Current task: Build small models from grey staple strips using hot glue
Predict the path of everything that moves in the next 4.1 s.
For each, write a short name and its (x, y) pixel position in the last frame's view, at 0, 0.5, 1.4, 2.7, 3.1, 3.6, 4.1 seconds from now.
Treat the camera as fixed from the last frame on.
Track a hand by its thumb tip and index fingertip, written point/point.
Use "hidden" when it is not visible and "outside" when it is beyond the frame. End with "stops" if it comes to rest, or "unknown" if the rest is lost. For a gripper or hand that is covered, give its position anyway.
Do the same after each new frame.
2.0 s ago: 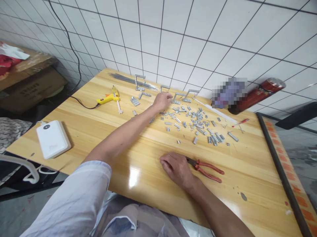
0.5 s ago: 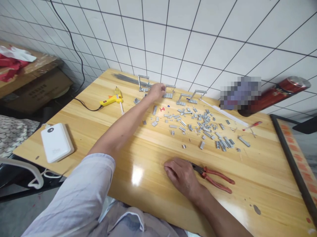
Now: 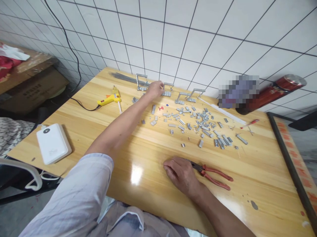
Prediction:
left hand: (163, 91)/(164, 89) (165, 102)/(172, 102) (173, 156)/(178, 160) stops

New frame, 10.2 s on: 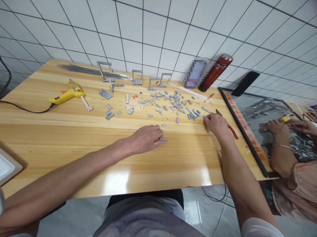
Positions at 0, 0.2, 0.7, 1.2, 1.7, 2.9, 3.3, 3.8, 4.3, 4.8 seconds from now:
red-handled pliers: (226, 124) (226, 124) (220, 116) (222, 120) (224, 124) stops
long grey staple strip: (163, 140) (163, 139) (164, 139) (164, 139) (159, 133) (160, 131) (160, 137) stops
left hand: (159, 140)/(159, 139) (159, 139)/(159, 139) (161, 138)/(160, 139) (160, 138)/(159, 139) (158, 134)/(156, 134) (157, 133)/(159, 134) (156, 132)/(159, 134) (158, 137)/(156, 139) stops
right hand: (205, 118)/(206, 119) (207, 118)/(205, 116) (216, 118)/(213, 113) (210, 117)/(211, 110) (162, 132)/(157, 126) (163, 132)/(162, 135) (177, 120)/(175, 119) (180, 115)/(179, 119) (182, 121)/(176, 119) (179, 118)/(179, 116)

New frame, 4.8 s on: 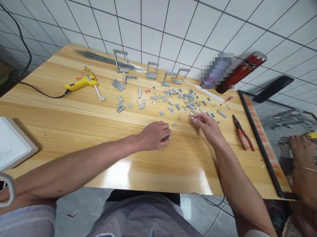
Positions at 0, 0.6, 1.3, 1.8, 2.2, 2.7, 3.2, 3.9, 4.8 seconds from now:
long grey staple strip: (169, 138) (169, 137) hidden hidden (169, 136) (168, 136) (169, 132) (156, 134) (158, 133)
short grey staple strip: (170, 109) (170, 109) (173, 112) (174, 134) (176, 138) (176, 138) (175, 138) (169, 138) (169, 135)
left hand: (167, 136)/(166, 138) (167, 136)/(167, 138) (169, 135)/(167, 136) (168, 134)/(167, 136) (167, 134)/(167, 136) (166, 135)/(167, 136) (167, 132)/(167, 133) (158, 134)/(159, 131) (158, 132)/(157, 131)
right hand: (192, 120)/(192, 118) (184, 117)/(182, 115) (175, 109)/(176, 115) (178, 135)/(175, 134) (183, 139)/(182, 137) (186, 132)/(183, 130) (177, 136)/(176, 139) (171, 138)/(170, 136) (171, 136)/(170, 135)

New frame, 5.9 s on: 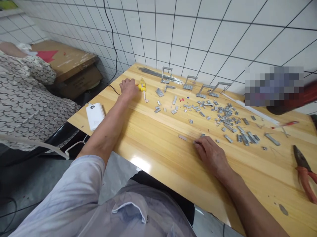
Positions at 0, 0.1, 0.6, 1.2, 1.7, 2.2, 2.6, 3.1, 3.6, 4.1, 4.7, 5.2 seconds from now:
yellow hot glue gun: (141, 86) (141, 86) (137, 82) (180, 107) (175, 123) (175, 125) stops
short grey staple strip: (195, 142) (194, 141) (195, 142) (199, 137) stops
left hand: (140, 85)/(136, 82) (139, 88)/(136, 84) (138, 88)/(134, 80) (184, 116)/(181, 114) (180, 133)/(177, 132) (180, 136)/(175, 135) (180, 136)/(176, 135) (180, 137)/(176, 135) (180, 137)/(175, 136) (181, 137)/(174, 136) stops
right hand: (196, 144)/(194, 143) (197, 143)/(194, 143) (196, 143)/(194, 143) (201, 140)/(198, 139) stops

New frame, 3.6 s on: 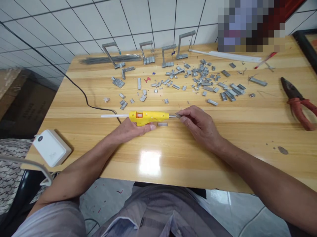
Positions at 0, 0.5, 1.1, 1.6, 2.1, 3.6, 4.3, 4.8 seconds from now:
yellow hot glue gun: (147, 117) (147, 117) (147, 117) (147, 117) (146, 116) (155, 123) (154, 122) (149, 115)
left hand: (156, 127)/(153, 127) (157, 127)/(151, 128) (157, 128)/(149, 130) (157, 127)/(147, 129) (157, 126)/(147, 129) (163, 131)/(154, 128) (163, 130)/(155, 128) (159, 125)/(156, 128)

